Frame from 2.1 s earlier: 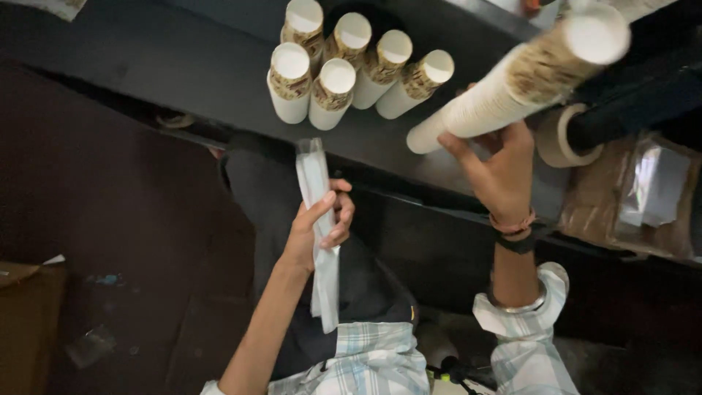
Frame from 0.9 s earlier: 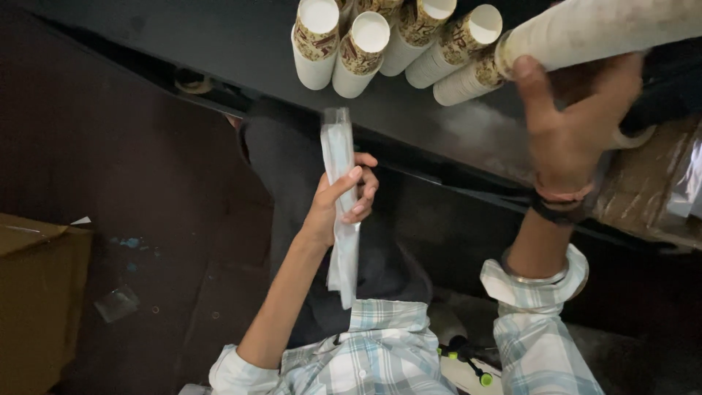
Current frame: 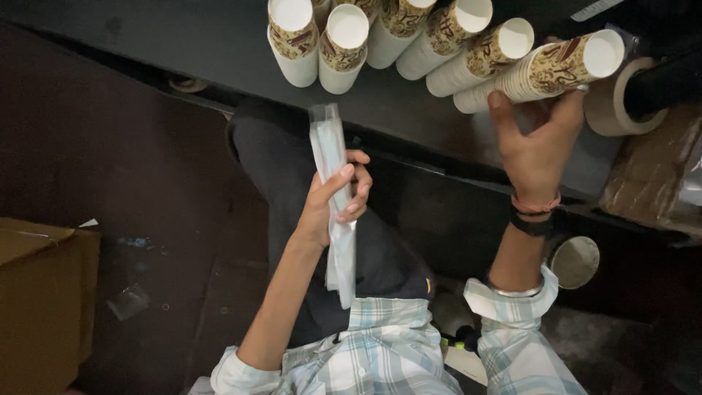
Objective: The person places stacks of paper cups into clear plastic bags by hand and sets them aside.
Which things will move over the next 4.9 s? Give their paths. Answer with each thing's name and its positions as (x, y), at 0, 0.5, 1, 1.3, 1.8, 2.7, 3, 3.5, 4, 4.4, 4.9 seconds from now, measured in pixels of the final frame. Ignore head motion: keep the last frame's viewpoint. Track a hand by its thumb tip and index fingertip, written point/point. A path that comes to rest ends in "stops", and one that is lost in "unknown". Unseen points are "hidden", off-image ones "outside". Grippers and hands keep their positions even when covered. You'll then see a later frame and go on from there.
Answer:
bundle of clear plastic bags: (336, 200) (336, 200) (338, 196) (340, 201) (348, 207) (348, 205) (350, 207) (366, 216) (382, 240) (342, 224) (369, 200)
tall stack of paper cups: (537, 75) (626, 42) outside outside (602, 105) (689, 83) outside (601, 52) stops
clear plastic bag: hidden hidden hidden hidden hidden hidden hidden hidden (418, 210) (446, 259) (336, 214)
left hand: (347, 167)/(363, 160) (349, 166)/(364, 160) (347, 162)/(363, 152) (351, 162)/(367, 153) (358, 163)/(374, 157) (358, 166)/(373, 158) (340, 175)/(372, 161) (379, 202)/(382, 199) (407, 251)/(396, 218) (360, 187)/(368, 187) (403, 189)/(399, 180)
right hand: (493, 96)/(541, 65) (551, 90)/(630, 29) outside outside (556, 123)/(602, 99) (594, 106)/(689, 60) (626, 77)/outside (552, 152)/(584, 133) (429, 177)/(427, 187) (522, 213)/(515, 223) (423, 173)/(413, 174)

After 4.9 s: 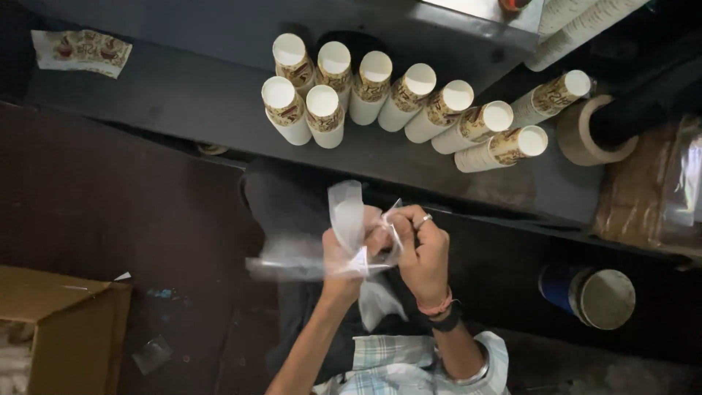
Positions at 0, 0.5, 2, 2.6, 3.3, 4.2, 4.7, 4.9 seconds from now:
bundle of clear plastic bags: (353, 244) (354, 243) (471, 200) (360, 227) (284, 316) (320, 272) (343, 243) (306, 248)
short stack of paper cups: (500, 149) (500, 149) (500, 149) (350, 311) (307, 344) hidden hidden hidden
clear plastic bag: (324, 258) (398, 245) (497, 175) (351, 306) (312, 336) hidden hidden hidden
clear plastic bag: hidden hidden hidden hidden hidden hidden (363, 218) (346, 237)
left hand: (382, 232)/(380, 224) (388, 254)/(381, 222) (501, 166)/(494, 161) (383, 243)/(385, 244) (311, 298)/(312, 288) unknown
right hand: (398, 216)/(391, 218) (392, 227)/(394, 222) (567, 124)/(563, 131) (390, 292)/(376, 288) (301, 299)/(297, 274) (320, 253)/(311, 238) (355, 243)/(364, 242) (359, 243)/(368, 246)

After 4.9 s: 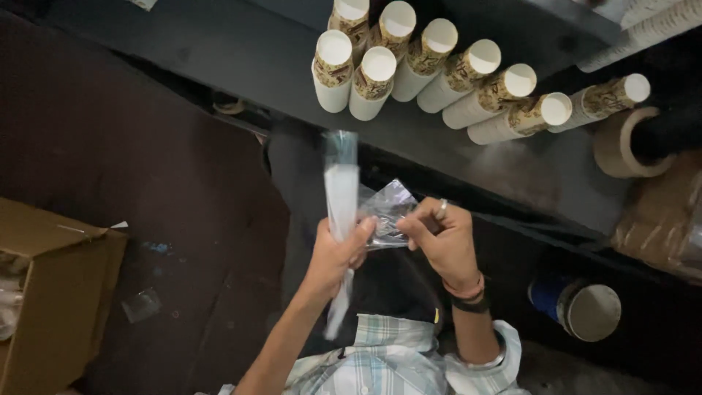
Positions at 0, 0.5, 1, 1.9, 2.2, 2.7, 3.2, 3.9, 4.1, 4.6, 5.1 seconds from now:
bundle of clear plastic bags: (342, 219) (370, 228) (396, 230) (387, 227) (395, 222) (425, 263) (456, 176) (339, 242) (336, 254) (166, 335) (346, 216)
short stack of paper cups: (520, 118) (520, 118) (520, 118) (520, 118) (520, 118) (520, 118) (511, 152) (372, 326) (361, 292) hidden hidden
clear plastic bag: (386, 214) (423, 227) (416, 221) (394, 206) (397, 241) (428, 297) (558, 130) (377, 313) (361, 285) hidden hidden
left hand: (373, 227)/(378, 231) (384, 231)/(387, 234) (417, 242)/(405, 220) (421, 236)/(419, 218) (408, 242)/(407, 242) (430, 285)/(427, 284) (492, 156)/(490, 154) (379, 262)/(378, 254) (362, 270)/(360, 247) (247, 297)/(239, 276) (348, 239)/(335, 192)
right hand: (400, 222)/(408, 227) (473, 203)/(467, 201) (438, 208)/(437, 203) (457, 227)/(445, 213) (472, 238)/(463, 255) (453, 289)/(444, 273) (534, 137)/(535, 121) (382, 284)/(379, 301) (405, 206)/(383, 211) (353, 233)/(360, 183) (344, 236)/(344, 229)

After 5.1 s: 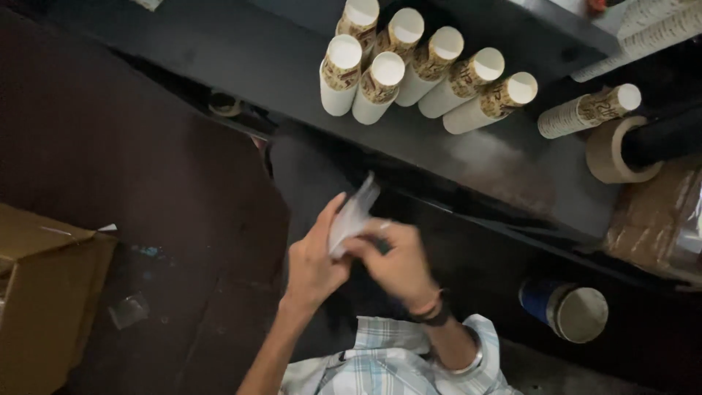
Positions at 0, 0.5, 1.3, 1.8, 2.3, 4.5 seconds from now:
bundle of clear plastic bags: (350, 223) (358, 229) (372, 217) (438, 169) (418, 192) (238, 194)
short stack of paper cups: (490, 104) (490, 104) (490, 104) (490, 104) (481, 188) hidden
clear plastic bag: hidden (393, 243) (331, 213) (517, 188) (486, 180) hidden
left hand: (352, 246)/(340, 199) (375, 231)/(379, 231) (398, 233)/(394, 237) (488, 180)/(488, 177) (440, 181)/(437, 183) (259, 192)/(273, 184)
right hand: (349, 243)/(349, 235) (423, 230)/(418, 241) (416, 244)/(412, 250) (530, 162)/(529, 163) (493, 173)/(488, 162) unknown

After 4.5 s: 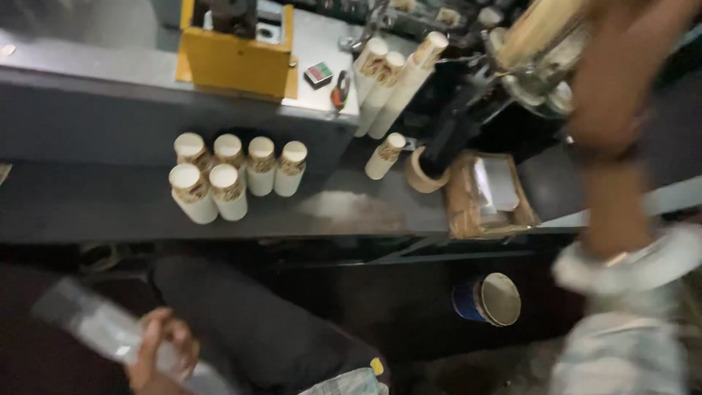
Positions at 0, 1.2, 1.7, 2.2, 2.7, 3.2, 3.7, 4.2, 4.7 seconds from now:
bundle of clear plastic bags: (126, 340) (280, 246) (251, 258) (248, 259) (241, 259) (235, 262) (245, 258) (251, 258) (227, 293)
long stack of paper cups: hidden (333, 166) (313, 178) (290, 176) (271, 169) (274, 165) (307, 191) (299, 179) (339, 171)
left hand: (150, 328)/(164, 314) (306, 250)/(280, 227) (269, 245)/(259, 237) (259, 248)/(248, 233) (253, 251)/(240, 234) (251, 251)/(249, 238) (261, 249)/(256, 233) (264, 249)/(267, 233) (216, 270)/(241, 251)

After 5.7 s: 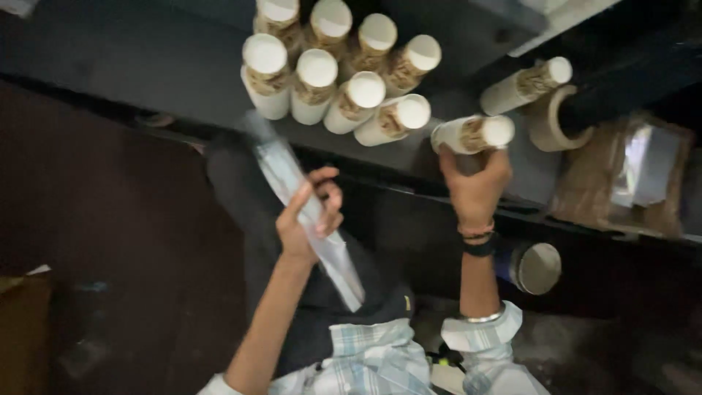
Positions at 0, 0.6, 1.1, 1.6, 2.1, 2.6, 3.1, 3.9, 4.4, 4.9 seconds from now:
bundle of clear plastic bags: (306, 208) (302, 210) (302, 208) (302, 211) (303, 211) (304, 209) (305, 208) (308, 208) (308, 205) (308, 230)
long stack of paper cups: (472, 134) (468, 122) (432, 129) (464, 113) (491, 114) (527, 97) (485, 102) stops
short stack of paper cups: hidden hidden hidden (416, 136) (416, 136) (416, 136) (416, 136) (479, 133) (512, 144) (435, 156)
left hand: (306, 184)/(334, 171) (306, 183)/(330, 171) (307, 183)/(331, 171) (307, 185)/(330, 174) (308, 185)/(331, 174) (307, 184)/(331, 172) (309, 184)/(332, 172) (311, 185)/(334, 171) (311, 185)/(334, 171) (300, 211)/(315, 180)
right hand: (446, 145)/(479, 127) (428, 139)/(459, 119) (394, 152)/(421, 129) (422, 140)/(467, 100) (445, 138)/(498, 97) (475, 122)/(539, 99) (465, 135)/(517, 101) (456, 151)/(488, 112) (475, 152)/(514, 128) (410, 165)/(454, 145)

